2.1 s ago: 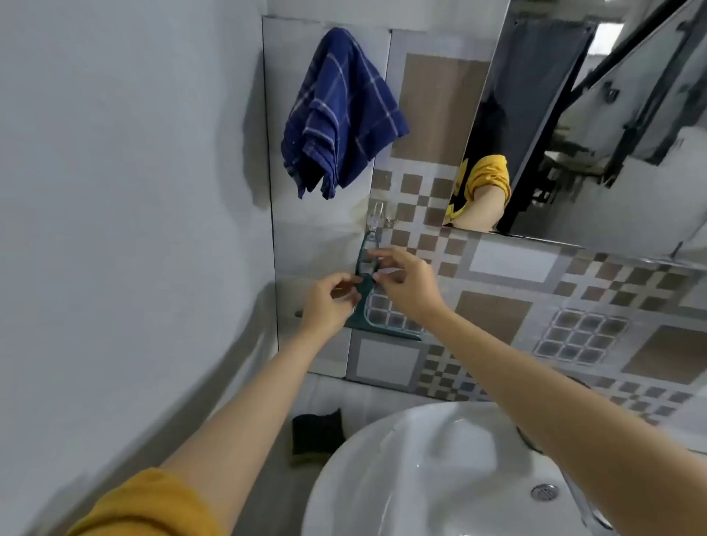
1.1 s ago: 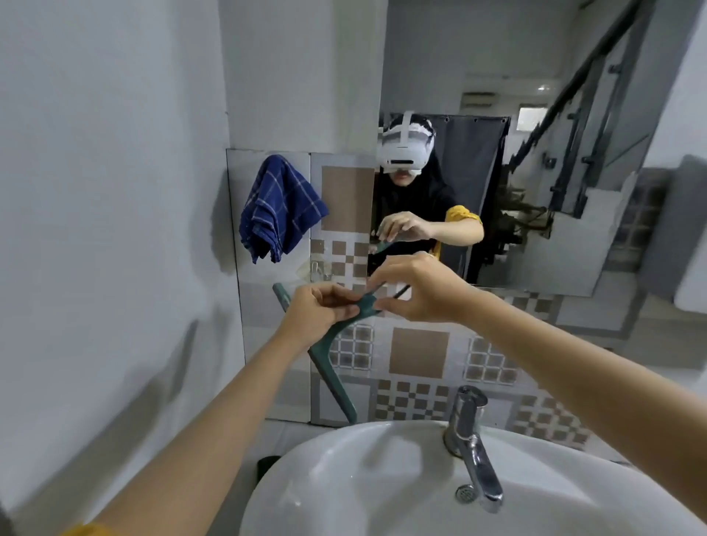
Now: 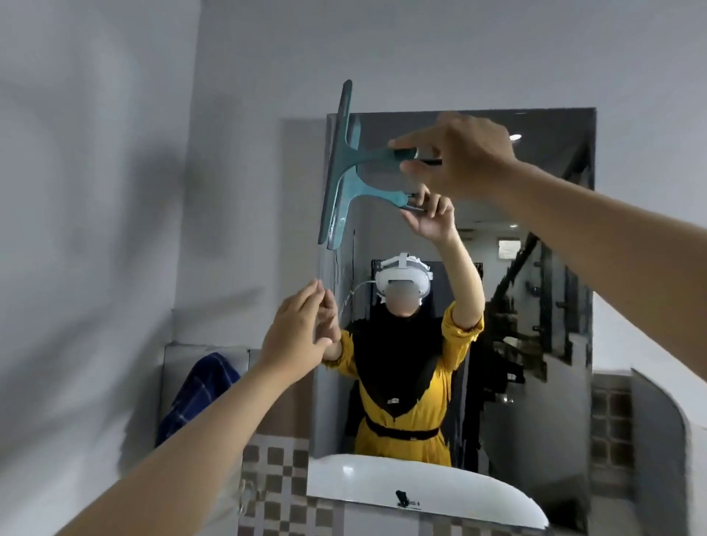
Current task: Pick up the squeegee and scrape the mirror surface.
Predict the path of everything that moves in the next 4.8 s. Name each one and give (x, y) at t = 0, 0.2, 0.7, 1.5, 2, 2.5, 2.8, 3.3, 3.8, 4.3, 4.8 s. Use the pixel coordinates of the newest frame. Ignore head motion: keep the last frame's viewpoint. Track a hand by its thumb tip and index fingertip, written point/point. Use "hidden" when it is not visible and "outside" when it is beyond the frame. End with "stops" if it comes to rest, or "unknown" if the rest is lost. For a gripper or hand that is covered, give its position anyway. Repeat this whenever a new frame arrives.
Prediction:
teal squeegee: (363, 156) (354, 161) (408, 153) (586, 165) (605, 189) (586, 226) (540, 244) (413, 254) (356, 264) (408, 274) (471, 290)
left hand: (332, 333)/(324, 280) (324, 335)/(326, 300) (320, 339)/(321, 295) (318, 343)/(323, 303) (311, 348)/(316, 310) (312, 347)/(319, 307) (312, 341)/(321, 301) (322, 356)/(319, 302) (321, 383)/(314, 319) (318, 396)/(309, 328) (316, 392)/(309, 328)
right hand: (403, 155)/(391, 138) (388, 156)/(373, 142) (446, 151)/(430, 135) (647, 164)/(631, 154) (645, 209)/(639, 198) (585, 247)/(588, 239) (526, 262)/(533, 261) (405, 276)/(412, 275) (347, 296)/(362, 283) (432, 308)/(434, 285) (500, 331)/(502, 309)

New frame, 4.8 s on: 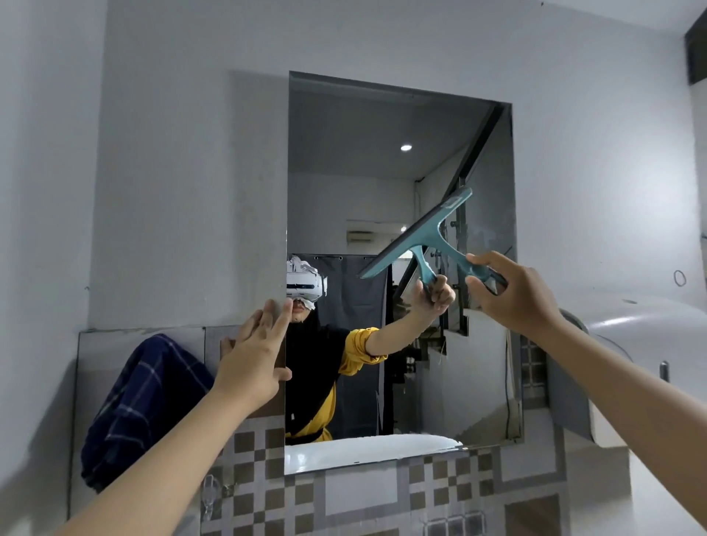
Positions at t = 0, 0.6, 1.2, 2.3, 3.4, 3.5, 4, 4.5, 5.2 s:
teal squeegee: (442, 245) (484, 261) (480, 284) (359, 287) (409, 295) (431, 301) (491, 329) (486, 357) (408, 375)
left hand: (290, 365)/(284, 295) (288, 365)/(284, 295) (288, 366)/(284, 297) (295, 389)/(286, 322) (295, 401)/(285, 338) (294, 400)/(284, 338) (292, 404)/(284, 339) (293, 401)/(284, 337) (300, 419)/(284, 359)
right hand: (469, 278)/(468, 260) (509, 296)/(510, 280) (481, 303)/(487, 298) (336, 309)/(349, 307) (426, 340)/(430, 316) (451, 345)/(455, 319) (508, 376)/(513, 356) (486, 384)/(494, 380) (387, 390)/(396, 392)

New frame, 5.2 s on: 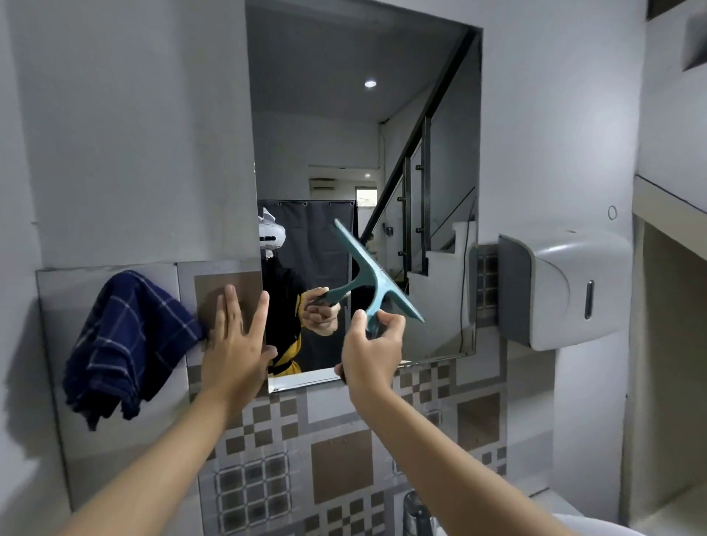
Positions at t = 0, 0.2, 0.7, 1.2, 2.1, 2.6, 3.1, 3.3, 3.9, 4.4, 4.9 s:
teal squeegee: (379, 297) (338, 295) (319, 306) (339, 300) (388, 304) (430, 319) (465, 342) (459, 344) (417, 360) (365, 364) (335, 367)
left hand: (279, 345)/(261, 291) (267, 370)/(262, 307) (268, 367)/(259, 309) (274, 382)/(260, 320) (269, 389)/(259, 328) (268, 390)/(260, 329) (269, 389)/(260, 328) (268, 390)/(259, 330) (270, 389)/(260, 329) (271, 386)/(260, 328) (250, 404)/(240, 340)
right hand: (360, 312)/(368, 313) (311, 319)/(323, 319) (299, 345)/(314, 339) (342, 349)/(353, 328) (411, 341)/(413, 318) (452, 356)/(454, 332) (473, 374)/(477, 365) (462, 374)/(468, 368) (407, 371)/(412, 375) (350, 383)/(358, 384) (313, 403)/(324, 401)

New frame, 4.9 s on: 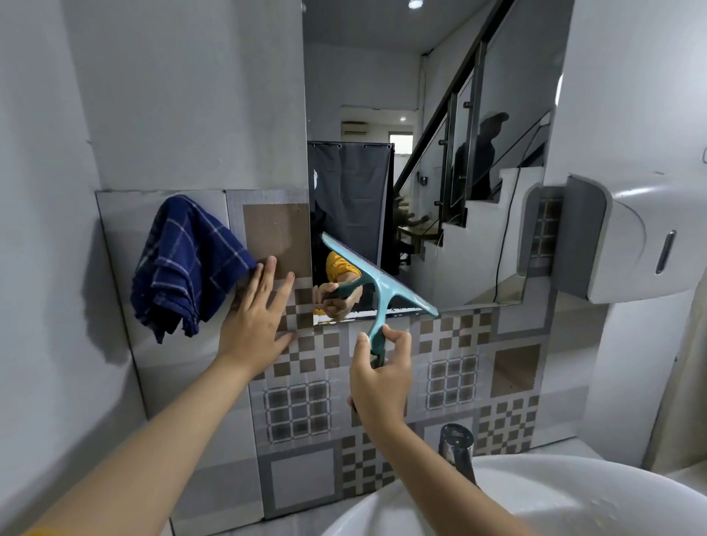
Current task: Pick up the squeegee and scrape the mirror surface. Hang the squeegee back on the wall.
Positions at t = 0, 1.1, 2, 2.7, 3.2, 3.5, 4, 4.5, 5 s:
teal squeegee: (383, 304) (395, 322) (441, 316) (503, 328) (520, 341) (509, 340) (395, 372) (285, 379) (234, 420)
left hand: (296, 334)/(288, 273) (295, 338)/(286, 274) (294, 337)/(285, 273) (296, 337)/(285, 274) (295, 336)/(285, 273) (315, 331)/(294, 271) (403, 383)/(409, 364) (296, 397)/(320, 378) (233, 436)/(238, 398)
right hand: (360, 336)/(372, 334) (407, 372)/(413, 348) (474, 358)/(474, 335) (535, 369)/(534, 346) (546, 378)/(548, 364) (539, 375)/(538, 356) (458, 417)/(449, 383) (351, 378)/(336, 298) (254, 351)/(258, 310)

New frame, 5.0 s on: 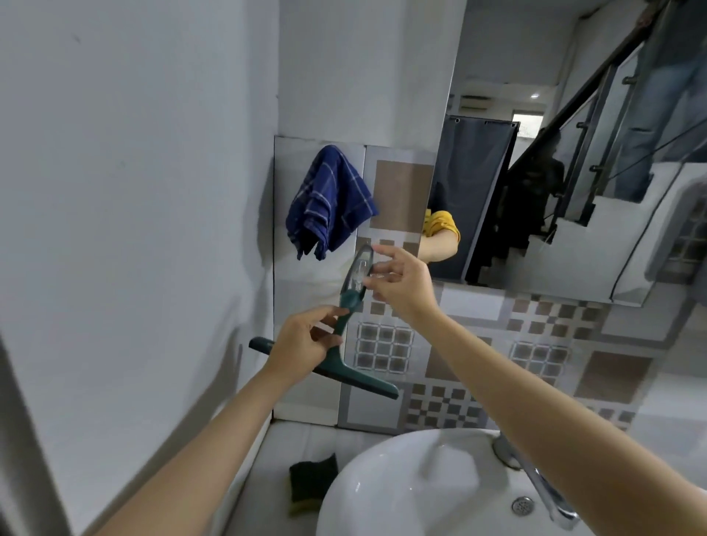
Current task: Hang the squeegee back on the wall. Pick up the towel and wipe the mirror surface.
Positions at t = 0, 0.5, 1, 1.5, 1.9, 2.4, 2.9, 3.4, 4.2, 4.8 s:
teal squeegee: (337, 334) (344, 356) (349, 350) (349, 347) (349, 347) (349, 347) (349, 347) (349, 347) hidden hidden
blue plaid towel: (327, 201) (327, 201) (327, 201) (324, 208) (325, 208) (356, 211) (415, 227) (543, 239) outside outside
left hand: (340, 340)/(348, 312) (344, 362)/(350, 338) (346, 335)/(343, 316) (311, 158)/(318, 159) (319, 160)/(319, 153) (358, 144)/(357, 147) (421, 159)/(441, 137) (542, 168)/(565, 146) (535, 68)/(517, 7) (485, 135)/(474, 48)
right hand: (365, 281)/(373, 250) (360, 312)/(364, 285) (361, 288)/(367, 274) (346, 175)/(346, 165) (339, 165)/(336, 152) (363, 163)/(358, 136) (442, 179)/(442, 138) (595, 185)/(593, 134) outside outside

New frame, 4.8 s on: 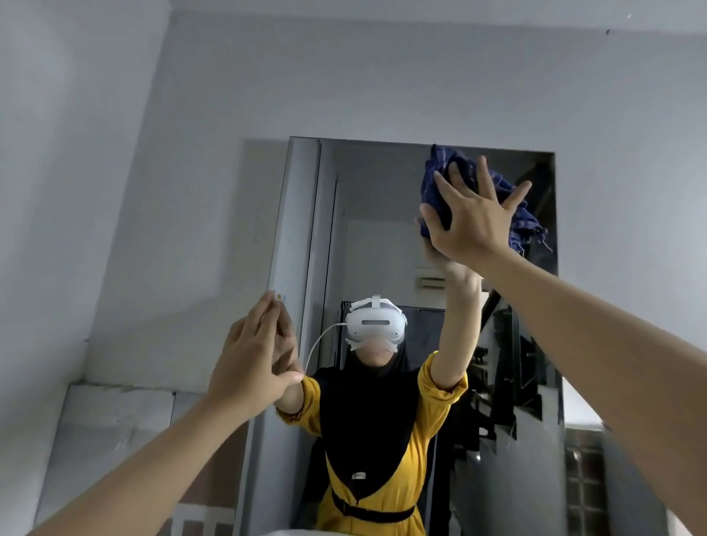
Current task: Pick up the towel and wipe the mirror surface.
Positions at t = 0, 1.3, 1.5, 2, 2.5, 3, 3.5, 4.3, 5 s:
blue plaid towel: (477, 201) (462, 175) (510, 184) (504, 232) (338, 238) (336, 257) (488, 276) (412, 314) (380, 325)
left hand: (303, 380)/(279, 300) (277, 382)/(273, 307) (272, 383)/(270, 309) (297, 371)/(278, 298) (275, 424)/(266, 333) (269, 413)/(257, 336) (266, 415)/(264, 341) (261, 454)/(268, 374) (283, 494)/(292, 406)
right hand: (425, 204)/(435, 174) (416, 190)/(426, 153) (467, 188)/(484, 153) (463, 219)/(495, 192) (290, 246)/(301, 209) (294, 289)/(291, 250) (442, 293)/(448, 255) (364, 310)/(387, 275) (345, 366)/(340, 323)

